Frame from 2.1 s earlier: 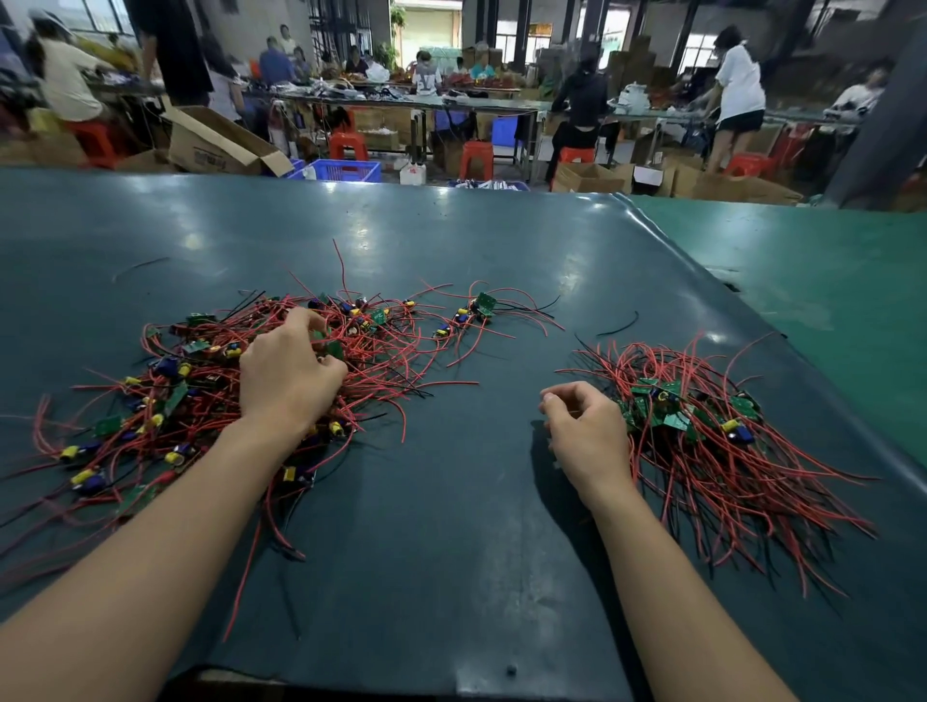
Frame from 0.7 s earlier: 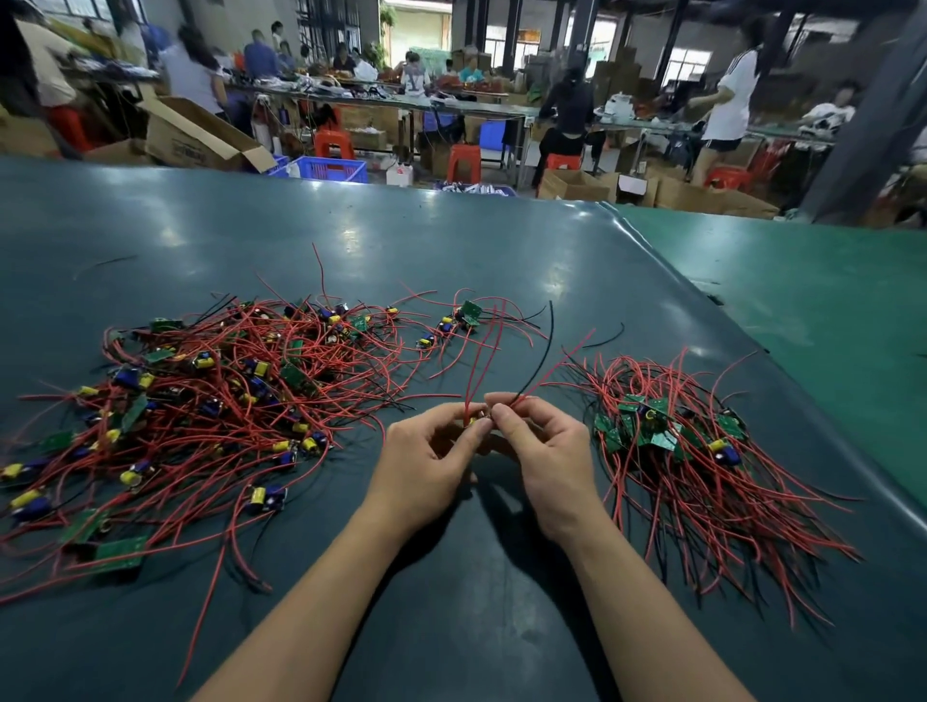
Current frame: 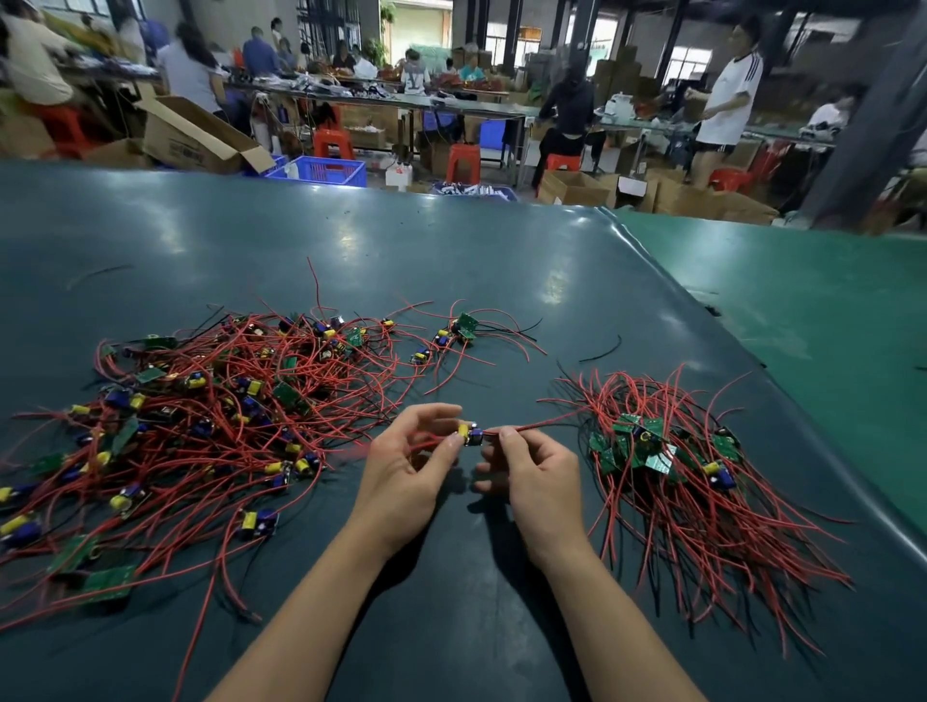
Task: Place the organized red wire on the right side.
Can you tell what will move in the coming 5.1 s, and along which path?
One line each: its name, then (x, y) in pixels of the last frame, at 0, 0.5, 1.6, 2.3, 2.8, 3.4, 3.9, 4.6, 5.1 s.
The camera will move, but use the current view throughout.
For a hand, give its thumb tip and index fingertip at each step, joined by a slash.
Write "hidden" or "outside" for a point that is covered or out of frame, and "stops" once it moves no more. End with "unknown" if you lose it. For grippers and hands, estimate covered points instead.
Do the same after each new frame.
small circuit board with red and black wires: (471, 433) (469, 438) (468, 439) (478, 448) (454, 428) (430, 429) (477, 483) (474, 505) (476, 508)
left hand: (458, 442)/(461, 415) (466, 456)/(466, 434) (464, 457)/(462, 432) (470, 464)/(472, 441) (450, 433)/(449, 418) (420, 416)/(433, 417) (493, 468)/(490, 475) (500, 483)/(484, 500) (496, 492)/(483, 509)
right hand: (500, 429)/(482, 441) (501, 428)/(486, 438) (573, 409)/(553, 420) (513, 422)/(498, 438) (587, 412)/(572, 441) (506, 425)/(478, 436) (483, 444)/(475, 441) (519, 424)/(506, 426) (541, 418)/(538, 396)

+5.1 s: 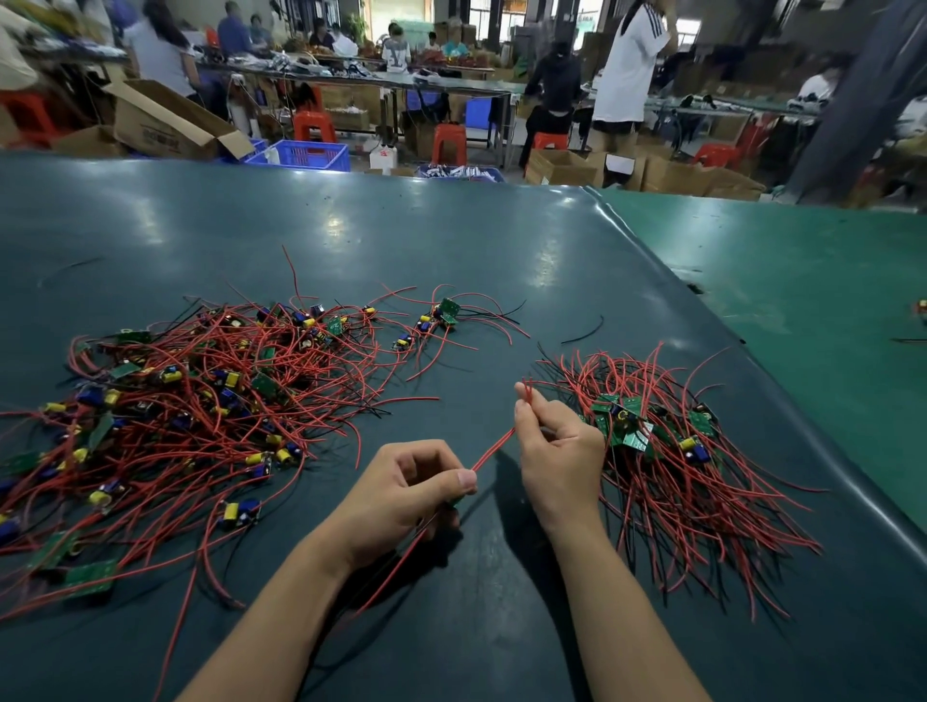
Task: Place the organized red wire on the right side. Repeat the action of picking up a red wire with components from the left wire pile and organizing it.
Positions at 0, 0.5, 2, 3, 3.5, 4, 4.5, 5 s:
small circuit board with red and black wires: (456, 491) (453, 501) (545, 391) hidden hidden hidden hidden hidden
small circuit board with red and black wires: hidden hidden hidden hidden hidden (341, 305) (464, 398) (478, 414)
left hand: (475, 475)/(462, 492) (476, 489)/(464, 503) (395, 331)/(392, 336) (318, 435)/(308, 404) (269, 402)/(263, 395) (340, 312)/(330, 279) (462, 408)/(458, 387) (469, 419)/(472, 421)
right hand: (520, 401)/(516, 380) (531, 400)/(522, 393) (529, 394)/(506, 420) (508, 404)/(487, 423) (501, 406)/(480, 428) (494, 409)/(474, 428) (472, 408)/(462, 401) (489, 405)/(479, 402)

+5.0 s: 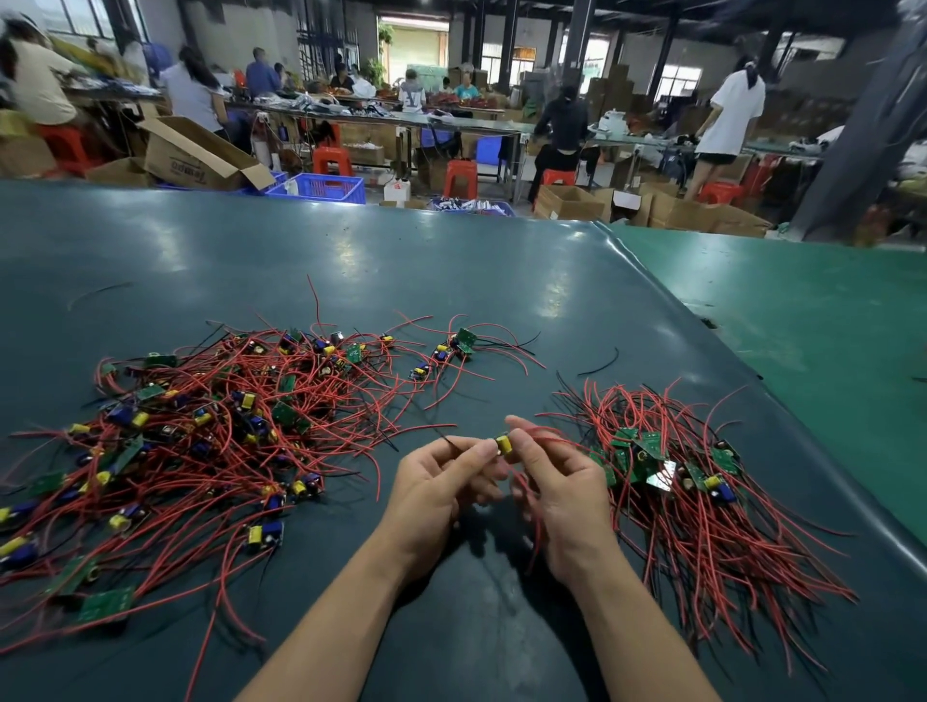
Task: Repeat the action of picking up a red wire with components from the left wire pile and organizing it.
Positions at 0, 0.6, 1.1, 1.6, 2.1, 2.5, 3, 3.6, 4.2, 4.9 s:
small circuit board with red and black wires: (501, 446) (496, 448) (488, 438) (494, 453) (483, 444) (489, 443) (500, 452) (502, 454) (493, 447) (444, 434)
left hand: (492, 450)/(494, 452) (497, 459)/(506, 439) (492, 449)/(500, 442) (500, 461)/(500, 453) (488, 449)/(488, 446) (489, 452)/(494, 445) (500, 459)/(508, 451) (498, 459)/(506, 453) (488, 453)/(496, 449) (436, 409)/(466, 431)
right hand: (513, 436)/(501, 433) (508, 438)/(502, 441) (507, 441)/(498, 425) (531, 441)/(508, 443) (594, 420)/(584, 417) (516, 437)/(501, 427) (572, 414)/(549, 419) (609, 413)/(602, 456) (632, 414)/(607, 457) (590, 405)/(524, 414)

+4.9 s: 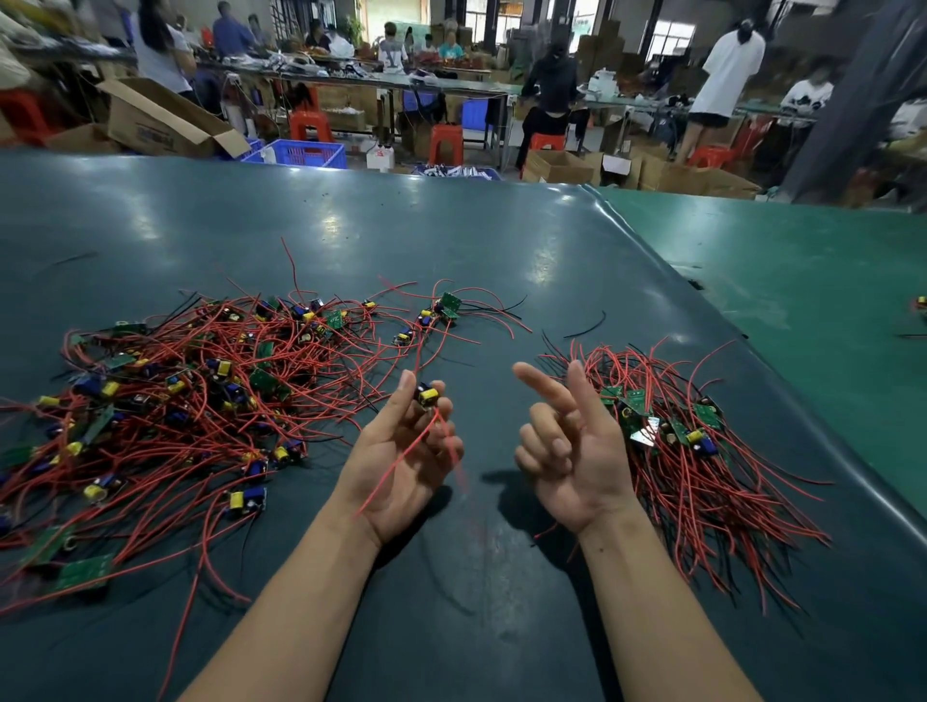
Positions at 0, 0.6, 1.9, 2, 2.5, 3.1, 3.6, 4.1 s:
small circuit board with red and black wires: (426, 395) (484, 450) (481, 476) (477, 481) (473, 449) (541, 361) hidden hidden
left hand: (417, 370)/(448, 391) (503, 415)/(509, 461) (505, 451)/(518, 487) (506, 453)/(516, 492) (485, 413)/(506, 436) (372, 378)/(365, 351) (456, 415)/(458, 387) (264, 411)/(253, 400)
right hand: (573, 362)/(507, 372) (503, 390)/(481, 402) (536, 385)/(519, 402) (543, 381)/(531, 408) (554, 366)/(504, 391) (531, 370)/(527, 368) (526, 373)/(498, 392) (485, 395)/(465, 424)

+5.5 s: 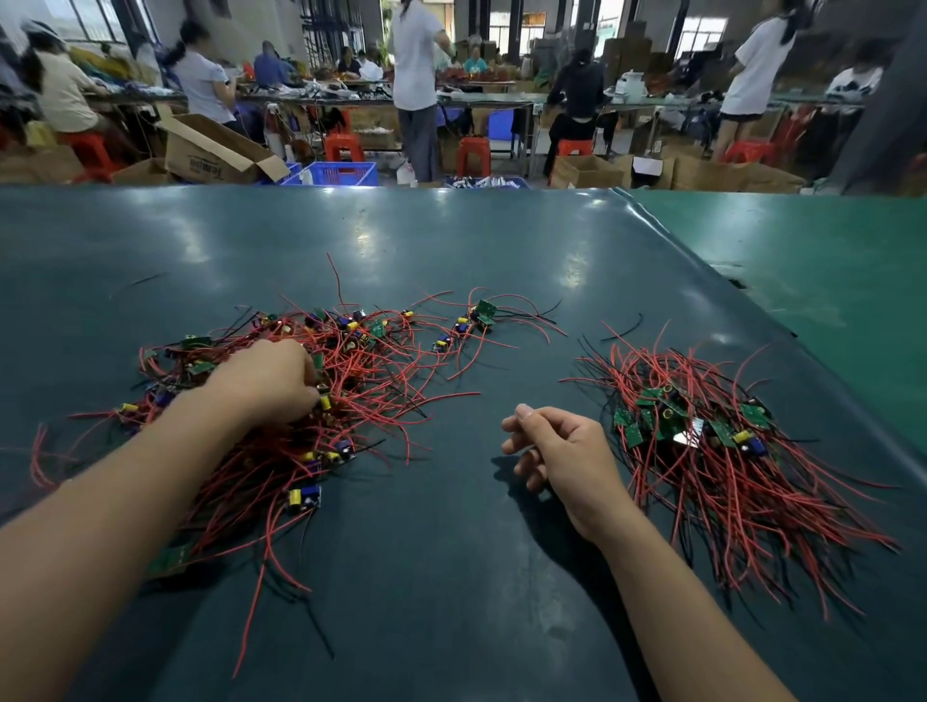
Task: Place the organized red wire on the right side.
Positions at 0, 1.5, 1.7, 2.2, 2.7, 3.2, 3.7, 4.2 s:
small circuit board with red and black wires: hidden (498, 412) (491, 417) (484, 413) (506, 426) (485, 410) (473, 402) (446, 395)
left hand: (310, 389)/(312, 388) (511, 417)/(494, 409) (512, 425)/(501, 418) (504, 424)/(493, 404) (513, 431)/(503, 411) (508, 415)/(495, 407) (489, 400)/(482, 401) (440, 373)/(456, 376)
right hand: (518, 408)/(505, 433) (515, 413)/(511, 411) (509, 413)/(513, 419) (534, 399)/(527, 409) (526, 405)/(526, 418) (560, 386)/(541, 396) (612, 381)/(594, 395) (526, 405)/(511, 450)

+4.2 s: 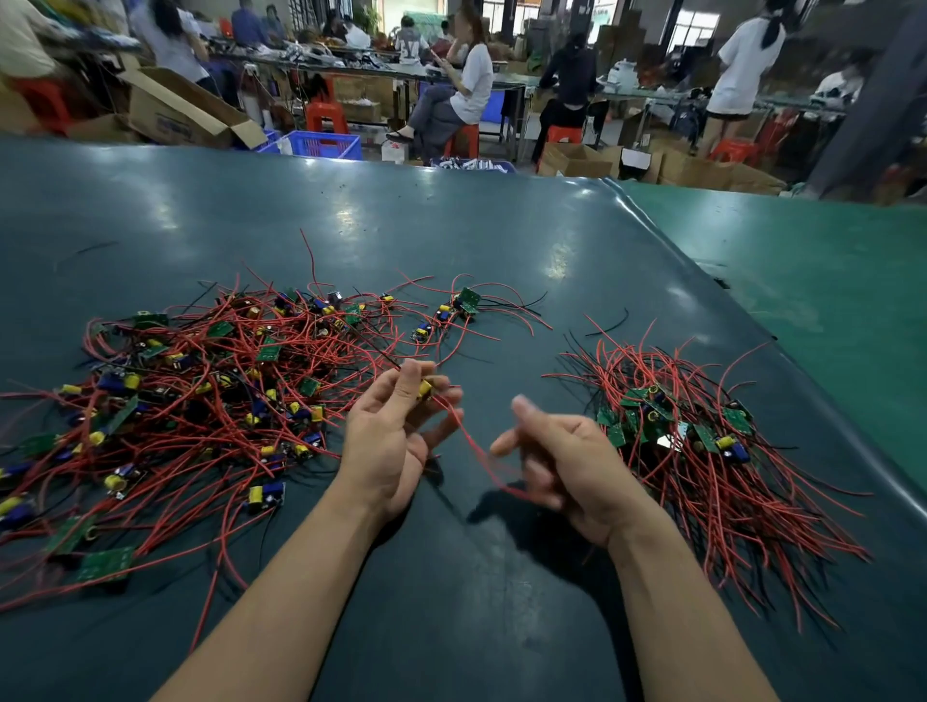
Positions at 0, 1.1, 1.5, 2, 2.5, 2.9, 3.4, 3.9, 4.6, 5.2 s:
small circuit board with red and black wires: (424, 389) (480, 465) (484, 477) (474, 481) (473, 472) (454, 399) (485, 397) (479, 413) hidden hidden
left hand: (418, 366)/(435, 370) (496, 428)/(506, 466) (507, 439)/(518, 481) (503, 449)/(507, 490) (506, 440)/(507, 481) (442, 385)/(457, 375) (468, 401)/(477, 388) (473, 399)/(488, 403) (477, 408)/(493, 420) (414, 390)/(415, 392)
right hand: (509, 404)/(491, 451) (497, 413)/(478, 407) (504, 400)/(494, 413) (523, 395)/(523, 381) (551, 401)/(557, 373) (468, 453)/(462, 427) (498, 407)/(498, 407) (476, 411)/(487, 451) (526, 396)/(531, 386) (510, 408)/(507, 399)

